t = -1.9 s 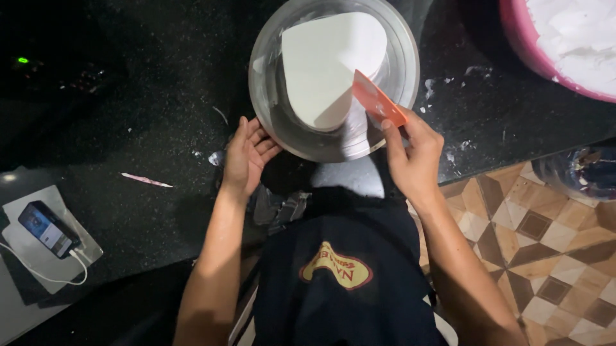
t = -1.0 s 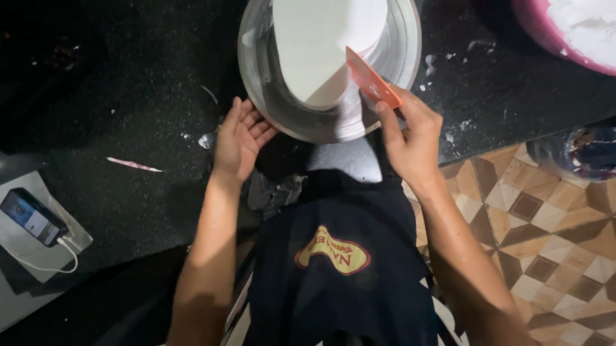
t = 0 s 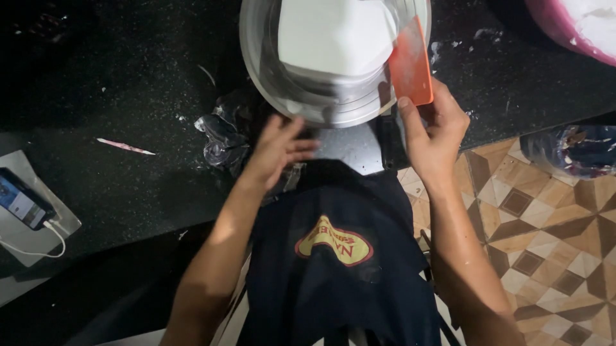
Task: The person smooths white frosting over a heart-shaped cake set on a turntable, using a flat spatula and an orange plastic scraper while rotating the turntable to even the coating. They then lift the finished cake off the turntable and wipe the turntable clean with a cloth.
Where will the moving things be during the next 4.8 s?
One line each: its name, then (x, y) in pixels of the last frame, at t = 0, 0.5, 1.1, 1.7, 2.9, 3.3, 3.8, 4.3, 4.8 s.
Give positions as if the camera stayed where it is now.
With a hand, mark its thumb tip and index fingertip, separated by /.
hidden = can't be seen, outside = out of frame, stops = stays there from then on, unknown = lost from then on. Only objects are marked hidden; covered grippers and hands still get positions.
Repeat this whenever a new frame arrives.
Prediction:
round metal cake turntable: (335, 35) (338, 38) (339, 36) (338, 39) (333, 39) (334, 41) (332, 41) (327, 31) (328, 13)
white frosted heart-shaped cake: (334, 34) (338, 35) (332, 37) (338, 41) (333, 37) (331, 40) (322, 45) (328, 14) outside
orange plastic scraper: (411, 63) (408, 63) (381, 100) (406, 71) (393, 85) (386, 76) (378, 65) outside (555, 156)
left hand: (302, 125)/(307, 123) (297, 121)/(307, 116) (272, 103)/(282, 101) (310, 127)/(319, 122) (288, 110)/(291, 101) (301, 118)/(309, 112) (281, 106)/(294, 106) (269, 106)/(280, 103) (245, 110)/(222, 79)
right hand: (406, 98)/(415, 74) (398, 99)/(411, 74) (378, 128)/(387, 108) (393, 104)/(409, 81) (385, 116)/(397, 93) (379, 110)/(392, 85) (380, 93)/(387, 72) (610, 82)/outside (541, 172)/(551, 155)

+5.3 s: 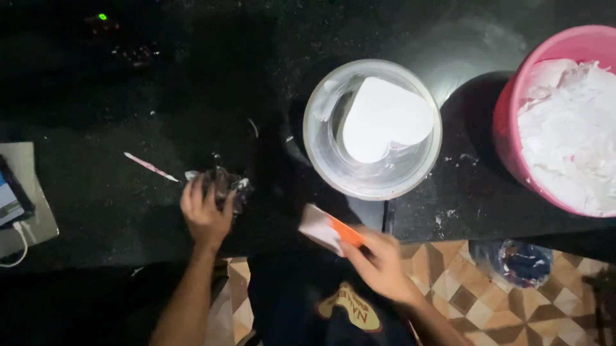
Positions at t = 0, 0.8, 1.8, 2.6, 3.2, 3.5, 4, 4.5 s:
white frosted heart-shaped cake: (383, 118) (383, 118) (383, 118) (383, 118) (379, 124) (381, 130) stops
orange plastic scraper: (329, 232) (324, 236) (462, 165) stops
metal icing spatula with black handle: (389, 211) (389, 211) (430, 229) (432, 243) (465, 193) (454, 176) (433, 170) (411, 170)
dark wiping cloth: (218, 190) (241, 180) (244, 202) (231, 153) (270, 167) stops
left hand: (238, 194)/(220, 182) (237, 169)/(234, 159) (224, 193)/(254, 178) (255, 146)/(250, 148) (297, 167)/(313, 167) (291, 158)/(309, 157) (300, 165)/(317, 162) (306, 168)/(316, 165)
right hand: (344, 245)/(341, 241) (338, 241)/(333, 229) (426, 267)/(422, 272) (442, 280)/(424, 264) (458, 257)/(472, 233) (458, 228)/(470, 206) (445, 219)/(454, 198) (426, 220)/(433, 198)

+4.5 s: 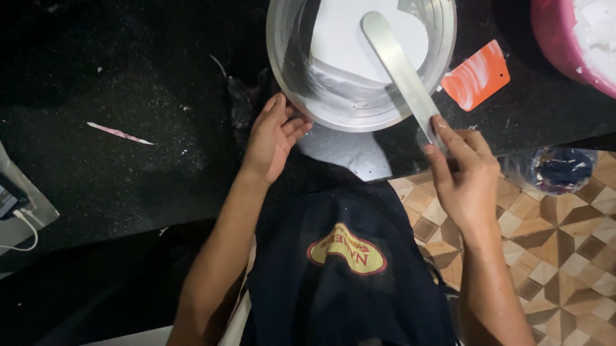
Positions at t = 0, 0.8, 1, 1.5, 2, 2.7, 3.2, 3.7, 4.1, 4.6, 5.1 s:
round metal cake turntable: (361, 43) (346, 27) (350, 27) (352, 31) (350, 22) (344, 28) (345, 57) (341, 71) stops
white frosted heart-shaped cake: (364, 37) (356, 17) (359, 19) (361, 11) outside (351, 9) (352, 49) (342, 60) stops
orange plastic scraper: (475, 76) (475, 76) (475, 76) (475, 76) (475, 76) (455, 130) (504, 137) (422, 101) (414, 102) (413, 99) (410, 98)
metal icing spatula with black handle: (406, 82) (555, 125) (513, 163) (516, 48) (528, 77) stops
left hand: (277, 99)/(292, 94) (294, 107)/(295, 97) (292, 106)/(295, 98) (286, 93)/(294, 90) (298, 102)/(301, 93) (303, 105)/(304, 97) (310, 149)/(314, 144) (290, 143)/(293, 134) stops
right hand: (428, 146)/(437, 118) (508, 172)/(523, 163) (469, 210)/(487, 195) (474, 98)/(491, 84) (462, 94)/(497, 89) (433, 151)/(482, 141) (473, 160)/(484, 153) (412, 124)/(418, 115) (405, 121)/(409, 113) (405, 116)/(409, 109) (405, 115)/(410, 106)

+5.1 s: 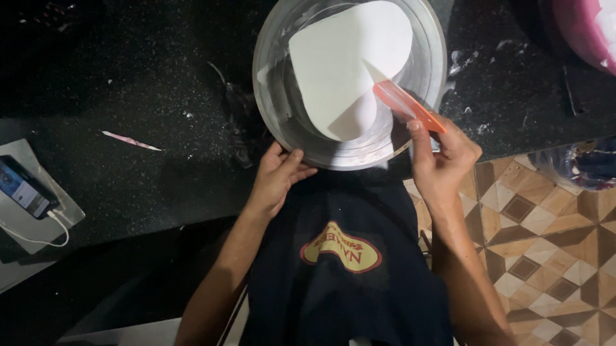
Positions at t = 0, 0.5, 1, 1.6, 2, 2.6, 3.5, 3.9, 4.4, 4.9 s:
round metal cake turntable: (349, 75) (346, 76) (345, 74) (343, 75) (332, 73) (340, 16) stops
white frosted heart-shaped cake: (345, 65) (341, 66) (340, 64) (342, 64) (330, 58) outside stops
orange plastic scraper: (408, 107) (400, 107) (398, 103) hidden outside (471, 26) stops
metal icing spatula with black handle: (565, 71) (565, 71) (565, 71) (565, 71) (565, 71) (565, 71) (507, 188) (183, 60) (175, 138) (383, 130)
dark wiping cloth: (243, 123) (243, 123) (243, 123) (243, 123) (243, 123) (221, 120) (167, 26) (159, 120) (182, 83) (203, 82)
left hand: (298, 150)/(302, 140) (294, 148)/(297, 138) (290, 144)/(296, 135) (264, 128)/(270, 118) (280, 148)/(294, 144) (269, 112)/(231, 79) (237, 50)/(204, 14) (202, 124)/(209, 113) (200, 67)/(187, 65) (257, 77)/(252, 53)
right hand: (415, 120)/(421, 110) (415, 119)/(420, 109) (419, 117)/(422, 111) (516, 147)/(522, 135) outside (504, 102)/(506, 104) (461, 234)/(446, 228) (256, 150)/(258, 143) (258, 198)/(270, 197) (392, 226)/(378, 216)

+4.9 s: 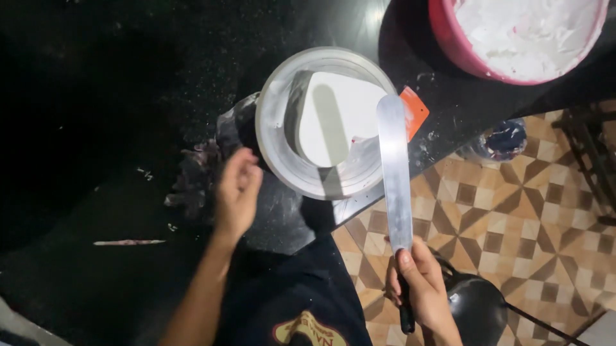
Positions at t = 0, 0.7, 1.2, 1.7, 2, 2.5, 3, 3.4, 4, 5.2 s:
round metal cake turntable: (330, 123) (334, 125) (339, 122) (340, 126) (342, 128) (345, 128) (353, 127) (357, 129) (361, 131) (360, 110)
white frosted heart-shaped cake: (340, 115) (346, 120) (351, 113) (353, 119) (354, 123) (353, 124) (366, 126) (371, 130) (375, 135) (378, 111)
metal icing spatula with black handle: (398, 197) (501, 150) (424, 131) (410, 135) (403, 137) (397, 140) (389, 142) (379, 146) (377, 150) (313, 192)
left hand: (255, 166)/(244, 148) (271, 173)/(269, 161) (270, 172)/(266, 159) (264, 160)/(263, 149) (266, 163)/(266, 152) (269, 164)/(269, 155) (287, 178)/(284, 172) (303, 191)/(304, 186) (304, 181)/(294, 172) (293, 167)/(290, 155)
right hand: (405, 250)/(389, 246) (457, 233)/(482, 203) (433, 200)/(442, 172) (423, 197)/(429, 171) (420, 191)/(422, 168) (414, 192)/(413, 169) (403, 194)/(404, 168) (396, 198)/(397, 173) (393, 202)/(393, 178) (357, 241)/(349, 215)

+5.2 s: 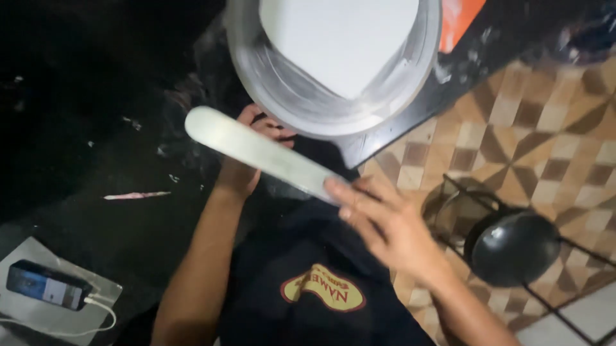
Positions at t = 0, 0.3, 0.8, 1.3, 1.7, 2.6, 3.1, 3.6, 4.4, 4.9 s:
round metal cake turntable: (334, 40) (330, 45) (330, 45) (330, 45) (329, 70) (335, 55) (334, 56) (329, 53) (319, 27) (319, 27)
white frosted heart-shaped cake: (340, 37) (339, 35) (339, 35) (339, 35) (334, 62) (337, 53) (336, 52) (332, 52) (323, 2) (323, 2)
metal icing spatula with black handle: (274, 160) (256, 142) (190, 140) (338, 182) (466, 81) (420, 40) (367, 71) (286, 131) (212, 204) (506, 26)
dark wiping cloth: (197, 111) (193, 134) (199, 167) (188, 123) (199, 136) (199, 136) (199, 136) (199, 136) (201, 181) (218, 125)
left hand: (275, 125)/(274, 112) (252, 111)/(239, 83) (194, 172)/(184, 157) (216, 125)/(183, 109) (272, 113)/(278, 102) (276, 114)/(283, 106) (278, 113)/(283, 107) (264, 117)/(268, 107) (187, 153)/(186, 148) (244, 135)/(214, 118)
right hand: (343, 213)/(330, 182) (326, 202)/(313, 173) (253, 189)/(244, 167) (391, 241)/(384, 212) (482, 166)/(493, 125) (443, 107)/(443, 71) (411, 132)/(403, 100) (361, 177)/(341, 148) (273, 220)/(244, 189) (509, 82)/(522, 51)

